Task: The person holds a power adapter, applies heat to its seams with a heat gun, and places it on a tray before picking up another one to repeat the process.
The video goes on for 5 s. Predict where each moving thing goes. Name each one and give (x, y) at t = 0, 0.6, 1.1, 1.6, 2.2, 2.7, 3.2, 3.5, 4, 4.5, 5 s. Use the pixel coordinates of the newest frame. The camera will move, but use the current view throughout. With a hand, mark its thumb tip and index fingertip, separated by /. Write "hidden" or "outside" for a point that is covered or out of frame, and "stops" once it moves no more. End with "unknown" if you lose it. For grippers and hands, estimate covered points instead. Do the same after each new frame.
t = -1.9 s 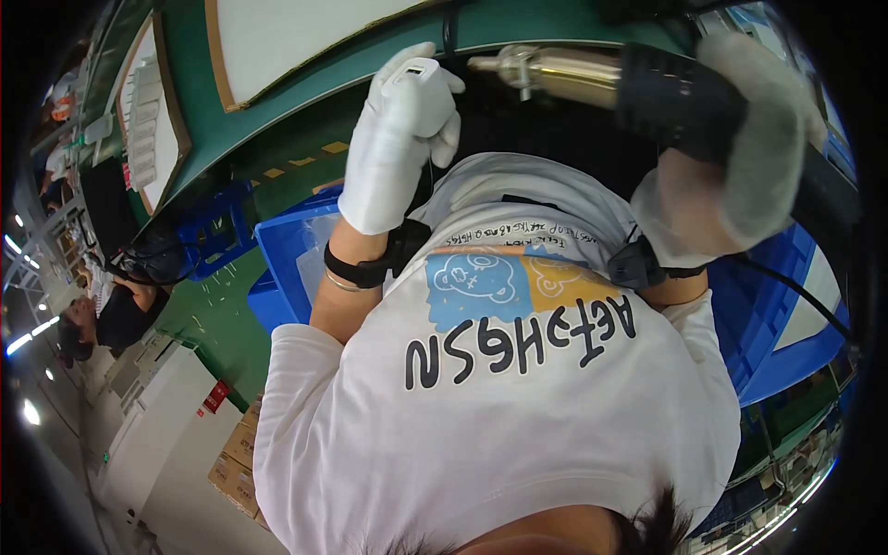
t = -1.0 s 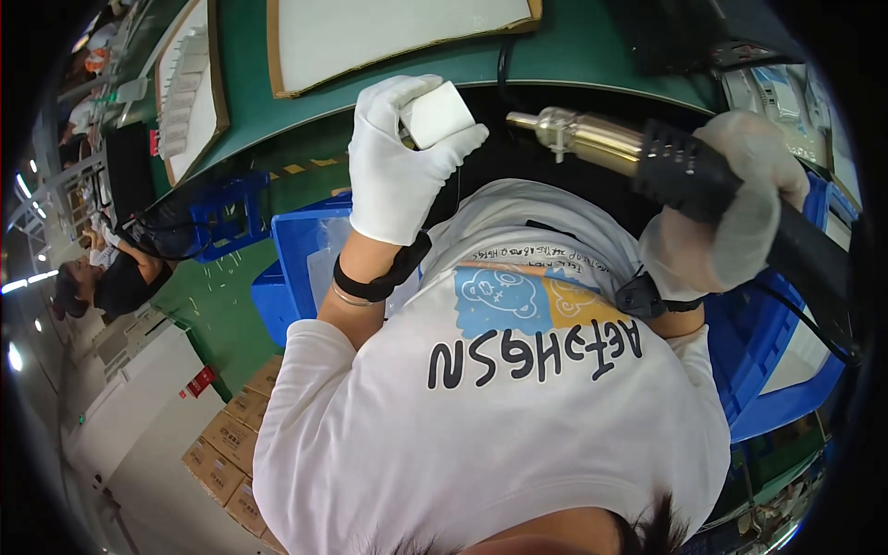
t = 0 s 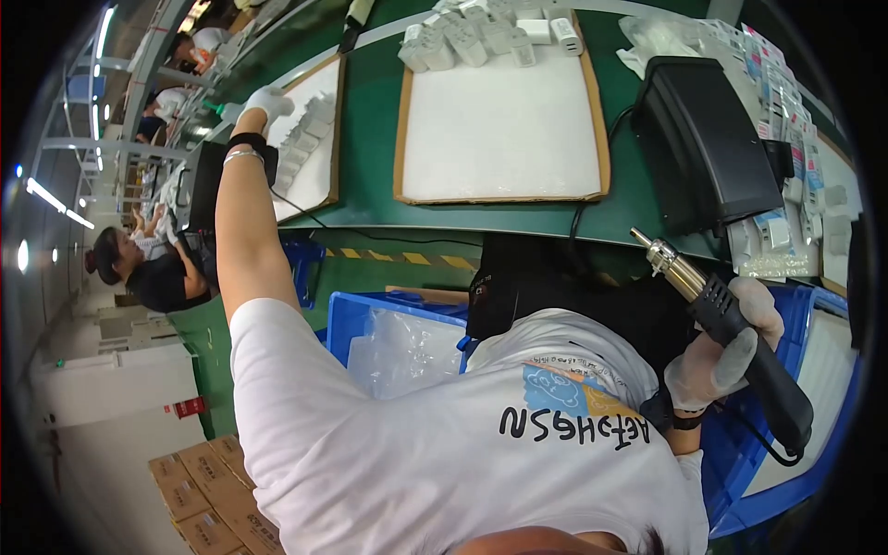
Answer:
black heat gun with metal nozzle: (721, 312) (713, 303) (709, 297) (711, 296) (709, 295) (708, 291) (718, 293) (724, 318) (718, 309) (754, 333) (692, 359)
white USB power adapter: (522, 50) (522, 50) (522, 50) (522, 50) (522, 50) (522, 50) (522, 50) (522, 55) (516, 122) (575, 273) (575, 287)
left hand: (291, 102)/(283, 90) (327, 76)/(323, 63) (327, 86)/(320, 87) (325, 102)/(313, 102) (320, 101)/(311, 99) (321, 94)/(315, 92) (487, 19)/outside (524, 62)/(516, 43) (516, 142)/(521, 105) (584, 302)/(576, 248) (586, 314)/(575, 264)
right hand: (743, 340)/(746, 304) (734, 326)/(741, 300) (731, 318)/(740, 292) (734, 316)/(742, 290) (731, 320)/(739, 292) (733, 317)/(739, 291) (745, 325)/(750, 292) (748, 353)/(752, 315) (746, 339)/(758, 308) (764, 375)/(771, 336) (723, 370)/(742, 336)

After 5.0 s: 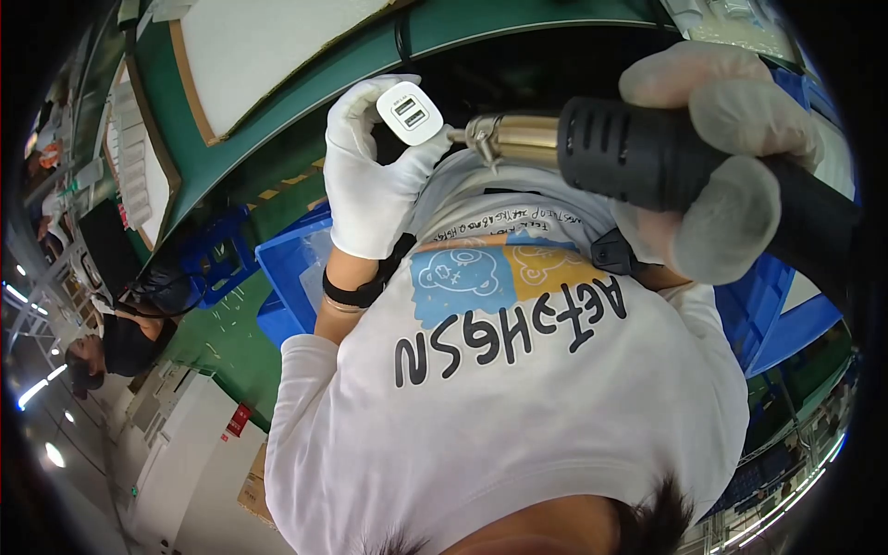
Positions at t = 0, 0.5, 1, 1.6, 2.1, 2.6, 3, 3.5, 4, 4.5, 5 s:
black heat gun with metal nozzle: (631, 153) (602, 107) (568, 69) (675, 41) (659, 116) (563, 119) (558, 63) (681, 68) (563, 117) (587, 112) (530, 111)
white USB power adapter: (409, 114) (402, 115) (395, 117) (368, 104) (384, 96) (387, 98) (390, 98) (377, 96) (393, 104) stops
right hand: (706, 167)/(722, 95) (650, 110)/(653, 19) (602, 63)/(562, 12) (705, 32)/(733, 1) (681, 86)/(703, 56) (628, 148)/(645, 64) (613, 79)/outside (676, 40)/(721, 11) (641, 158)/(664, 71) (631, 144)/(650, 85) (615, 148)/(627, 79)

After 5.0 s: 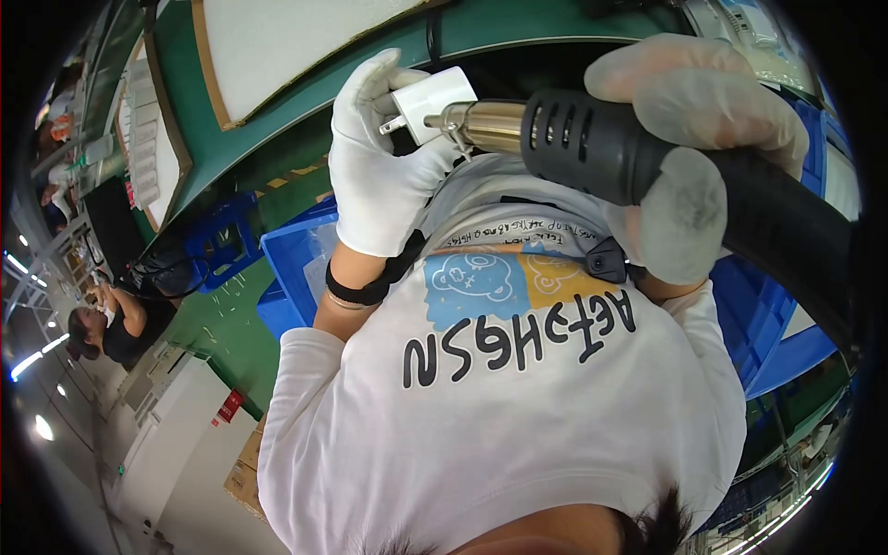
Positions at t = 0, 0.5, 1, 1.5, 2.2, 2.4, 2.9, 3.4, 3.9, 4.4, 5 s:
black heat gun with metal nozzle: (588, 146) (596, 140) (570, 121) (595, 122) (720, 126) (676, 122) (743, 121) (714, 129) (740, 141) (748, 124) (795, 171)
white USB power adapter: (434, 105) (425, 102) (421, 100) (423, 100) (430, 106) (425, 106) (439, 92) (432, 82) (419, 84) (326, 75) (78, 144)
left hand: (474, 140)/(390, 56) (463, 136)/(382, 55) (463, 135)/(377, 52) (464, 135)/(374, 50) (466, 137)/(415, 73) (446, 115)/(420, 75) (392, 69)/(458, 73) (387, 74)/(453, 67) (380, 79)/(429, 69) (370, 92)/(278, 59) (83, 137)/(68, 141)
right hand: (659, 191)/(682, 132) (649, 173)/(678, 99) (692, 157)/(703, 91) (701, 162)/(695, 73) (726, 101)/(794, 106) (697, 112)/(797, 128) (757, 102)/(770, 86) (725, 103)/(774, 99) (764, 121)/(765, 72) unknown

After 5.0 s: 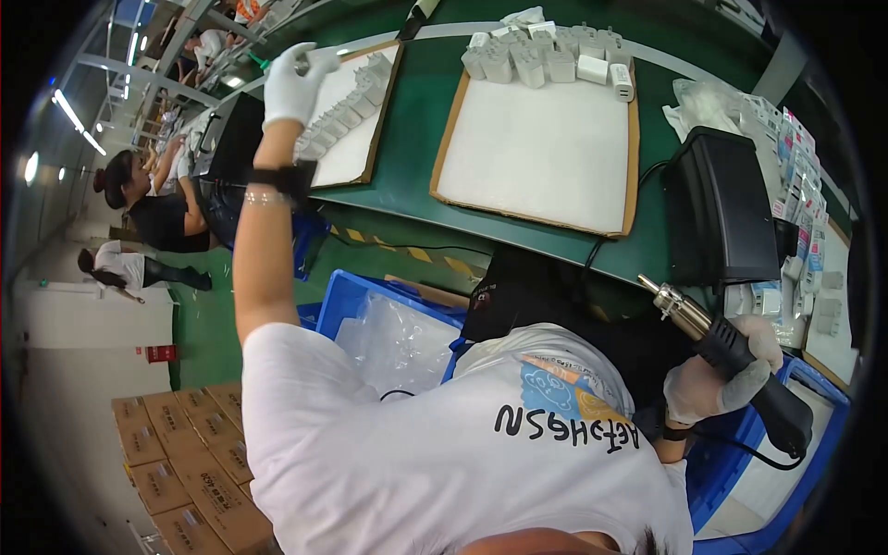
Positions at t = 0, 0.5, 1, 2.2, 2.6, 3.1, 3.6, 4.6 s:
black heat gun with metal nozzle: (728, 351) (732, 389) (738, 388) (728, 381) (690, 391) (683, 378) (682, 372) (682, 364)
white USB power adapter: (322, 61) (336, 91) hidden hidden hidden hidden hidden hidden
white USB power adapter: (529, 67) (529, 67) (542, 72) (571, 296) (577, 312) (574, 310) stops
left hand: (332, 63)/(317, 48) (346, 79)/(341, 77) (550, 74)/(539, 53) (580, 328)/(585, 270) (579, 343)/(592, 290) (577, 340)/(590, 287) (577, 341)/(590, 288) (574, 337)/(584, 284)
right hand: (759, 368)/(753, 346) (763, 418)/(761, 385) (766, 420)/(769, 381) (751, 371)/(765, 359) (730, 407)/(751, 367) (715, 398)/(734, 356) (704, 401)/(721, 358) (702, 403)/(710, 370)

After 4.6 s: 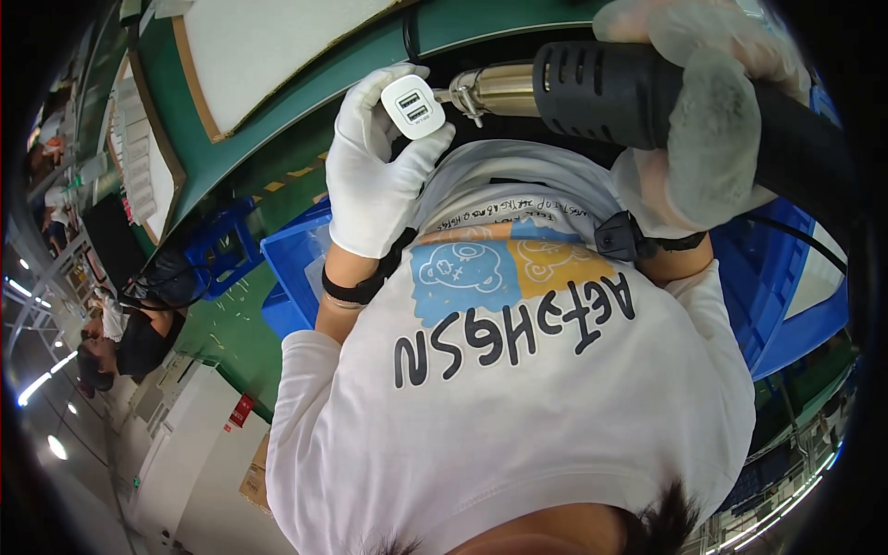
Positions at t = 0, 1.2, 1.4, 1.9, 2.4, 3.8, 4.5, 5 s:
black heat gun with metal nozzle: (605, 94) (637, 121) (623, 142) (602, 139) (597, 127) (597, 141) (600, 134) (596, 131)
left hand: (448, 138)/(405, 71) (461, 125)/(426, 76) (457, 118)/(432, 83) (449, 111)/(417, 82) (452, 112)/(402, 76) (455, 115)/(403, 79) (441, 129)/(404, 74) (440, 131)/(404, 75)
right hand: (704, 170)/(684, 85) (732, 134)/(712, 63) (708, 155)/(688, 83) (676, 177)/(694, 85) (699, 154)/(708, 80) (649, 174)/(697, 96) (664, 157)/(678, 107) (680, 99)/(679, 47)

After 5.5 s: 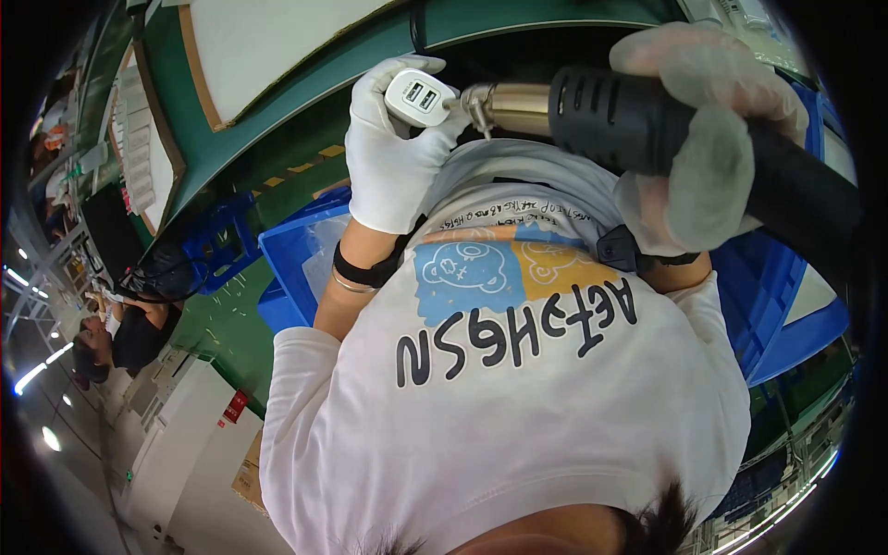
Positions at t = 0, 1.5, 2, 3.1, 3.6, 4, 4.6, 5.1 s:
black heat gun with metal nozzle: (617, 119) (585, 126) (592, 129) (621, 135) (655, 112) (714, 95) (695, 47) (690, 39)
white USB power adapter: (419, 99) (410, 105) (415, 105) (400, 98) (385, 93) (364, 89) (91, 148) (130, 121)
left hand: (470, 118)/(421, 65) (470, 118)/(412, 77) (476, 122)/(419, 77) (461, 112)/(402, 64) (320, 85)/(400, 57) (389, 105)/(347, 67) (102, 144)/(83, 144) (138, 124)/(127, 116)
right hand: (690, 128)/(693, 63) (630, 154)/(677, 98) (635, 150)/(687, 100) (719, 156)/(715, 84) (759, 152)/(722, 77) (788, 142)/(755, 79) (770, 118)/(725, 8) (731, 98)/(728, 13)

